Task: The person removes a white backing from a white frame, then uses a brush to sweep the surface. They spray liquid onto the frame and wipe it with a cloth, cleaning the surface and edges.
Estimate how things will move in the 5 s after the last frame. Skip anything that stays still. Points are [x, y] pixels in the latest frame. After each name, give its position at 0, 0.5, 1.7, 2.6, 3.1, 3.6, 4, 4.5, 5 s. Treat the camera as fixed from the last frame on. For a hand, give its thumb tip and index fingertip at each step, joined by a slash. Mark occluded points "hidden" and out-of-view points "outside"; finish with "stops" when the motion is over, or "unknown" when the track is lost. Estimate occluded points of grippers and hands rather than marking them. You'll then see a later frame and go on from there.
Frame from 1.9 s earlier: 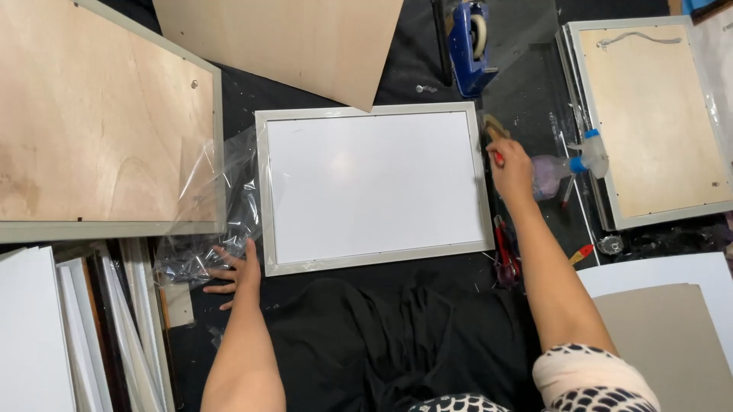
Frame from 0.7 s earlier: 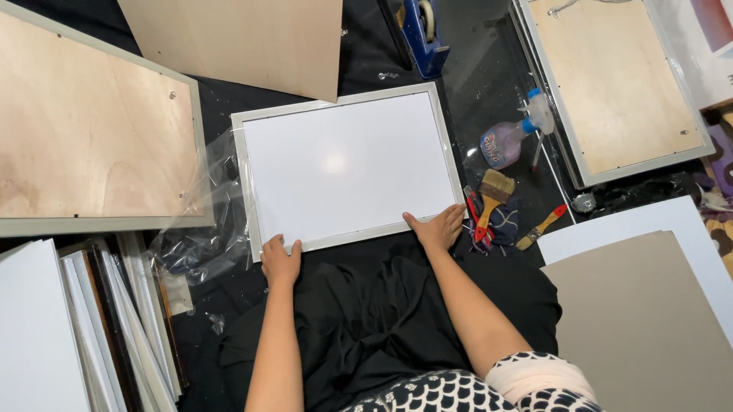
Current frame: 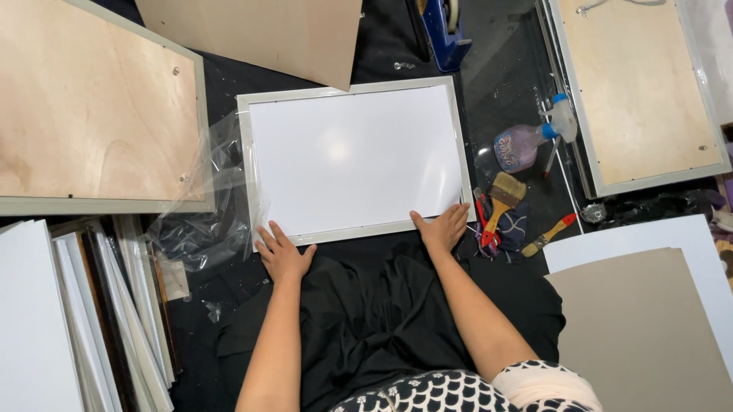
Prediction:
white backing sheet: [355, 160] [360, 160] [415, 175] outside [5, 394] outside outside stops
left hand: [315, 248]/[270, 224] [321, 246]/[271, 222] [311, 252]/[306, 241] outside outside outside outside [320, 250]/[320, 230] [319, 247]/[302, 227]
right hand: [409, 212]/[458, 205] [430, 201]/[467, 206] [471, 242]/[479, 217] [15, 386]/outside [165, 323]/[149, 312] [376, 276]/[369, 261] [488, 312]/[479, 282] [459, 222]/[462, 215] [485, 230]/[507, 218]

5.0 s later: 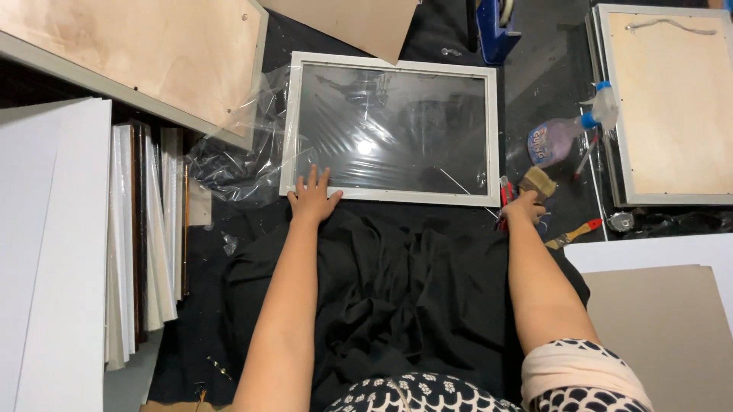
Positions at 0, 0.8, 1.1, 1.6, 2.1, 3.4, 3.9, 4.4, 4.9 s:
wide paintbrush with red-tipped handle: [533, 190] [499, 154] [370, 165] [407, 157] [302, 141] [314, 10] [412, 67] [444, 68] [418, 79]
left hand: [341, 191]/[327, 172] [272, 167]/[247, 176] [273, 172]/[248, 174] [272, 168]/[249, 176] [269, 177]/[252, 181] [274, 169]/[244, 174] [276, 173]/[246, 176] stops
right hand: [504, 210]/[528, 201] [504, 155]/[511, 151] [362, 174]/[370, 174] [399, 156]/[409, 164] [299, 160]/[306, 159] [320, 9]/[327, 20] [432, 62]/[434, 64] [462, 61]/[464, 60] [423, 82]/[429, 78]

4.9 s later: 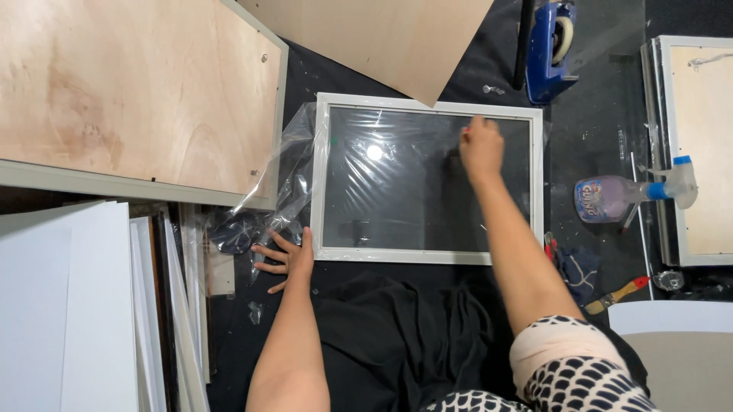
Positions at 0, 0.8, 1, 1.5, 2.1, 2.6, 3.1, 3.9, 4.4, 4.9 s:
wide paintbrush with red-tipped handle: [466, 136] [493, 181] [555, 181] [348, 217] [541, 229] [363, 233] [563, 170] [539, 208] [545, 260] [538, 134]
right hand: [468, 132]/[474, 130] [512, 172]/[516, 171] [553, 177]/[560, 180] [355, 210]/[358, 212] [540, 221]/[547, 226] [365, 228]/[369, 223] [569, 165]/[574, 163] [538, 216]/[545, 214] [547, 247]/[552, 247] [531, 147]/[528, 136]

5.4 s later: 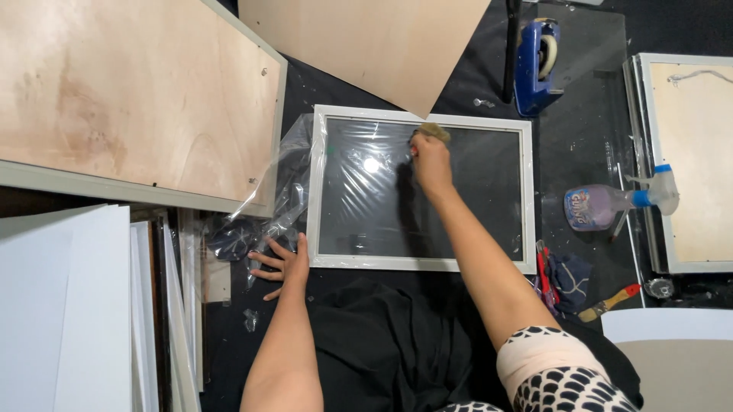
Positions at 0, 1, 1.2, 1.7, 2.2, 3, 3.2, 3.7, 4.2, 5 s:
wide paintbrush with red-tipped handle: [428, 140] [340, 199] [340, 266] [383, 242] [470, 221] [484, 184] [348, 184] [547, 161] [366, 130] [530, 151]
right hand: [414, 150]/[414, 146] [350, 224]/[349, 224] [351, 287]/[352, 284] [393, 237]/[394, 231] [473, 218]/[476, 214] [486, 180]/[490, 176] [355, 179]/[358, 173] [553, 155]/[554, 151] [379, 122]/[379, 120] [532, 146]/[536, 144]

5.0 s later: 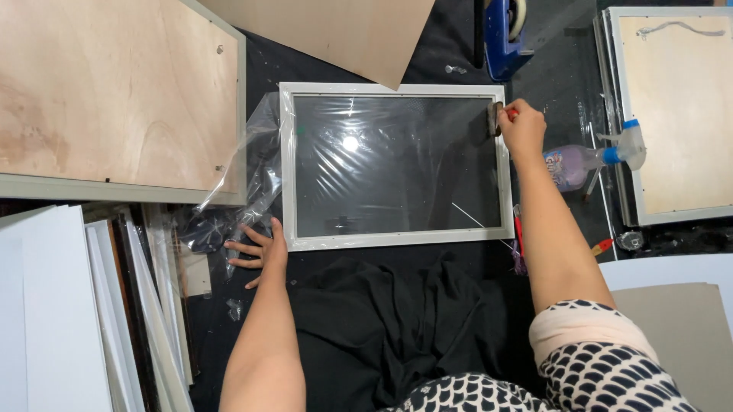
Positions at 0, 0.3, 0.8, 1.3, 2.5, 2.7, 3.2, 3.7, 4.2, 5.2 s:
wide paintbrush with red-tipped handle: [499, 117] [506, 174] [513, 226] [512, 216] [544, 225] stops
spray bottle with blue nozzle: [578, 164] [578, 164] [578, 164] [578, 164] [522, 217] [463, 248] [441, 241] [484, 210] [568, 159] [567, 165]
dark navy cloth: [549, 243] [549, 243] [549, 243] [549, 243] [549, 243] [549, 243] [549, 243] [549, 243] [549, 243] [606, 222]
right hand: [502, 112]/[506, 110] [508, 174]/[511, 171] [506, 238]/[509, 240] [520, 236]/[517, 227] [553, 185]/[581, 186] [465, 197]/[461, 202] [424, 192]/[433, 195] [496, 164]/[503, 167] [567, 165]/[607, 162] [626, 228]/[634, 225]

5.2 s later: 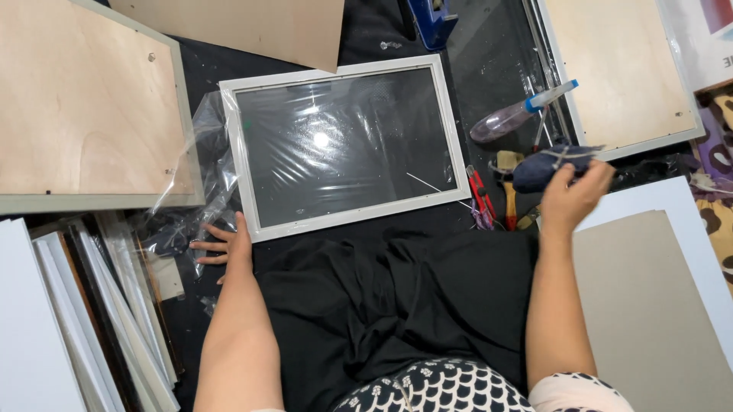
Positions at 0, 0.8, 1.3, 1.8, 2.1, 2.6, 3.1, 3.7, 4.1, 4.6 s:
dark navy cloth: [547, 168] [576, 216] [487, 229] [390, 244] [386, 245] [405, 166] [273, 204] [420, 178] [361, 185] [277, 157]
left hand: [235, 209]/[201, 226] [191, 269]/[164, 283] [314, 223]/[291, 205] [379, 223]/[378, 203] [361, 261]/[352, 223] [264, 221]/[247, 217] [254, 221]/[241, 215] [271, 223]/[250, 214] [275, 215]/[256, 212] [278, 222]/[263, 217]
right hand: [564, 170]/[571, 166] [597, 180]/[616, 178] [506, 178]/[507, 170] [401, 219]/[395, 202] [381, 223]/[383, 198] [397, 166]/[403, 151] [278, 210]/[264, 209] [422, 178]/[417, 167] [355, 185]/[356, 185] [330, 175]/[328, 180]

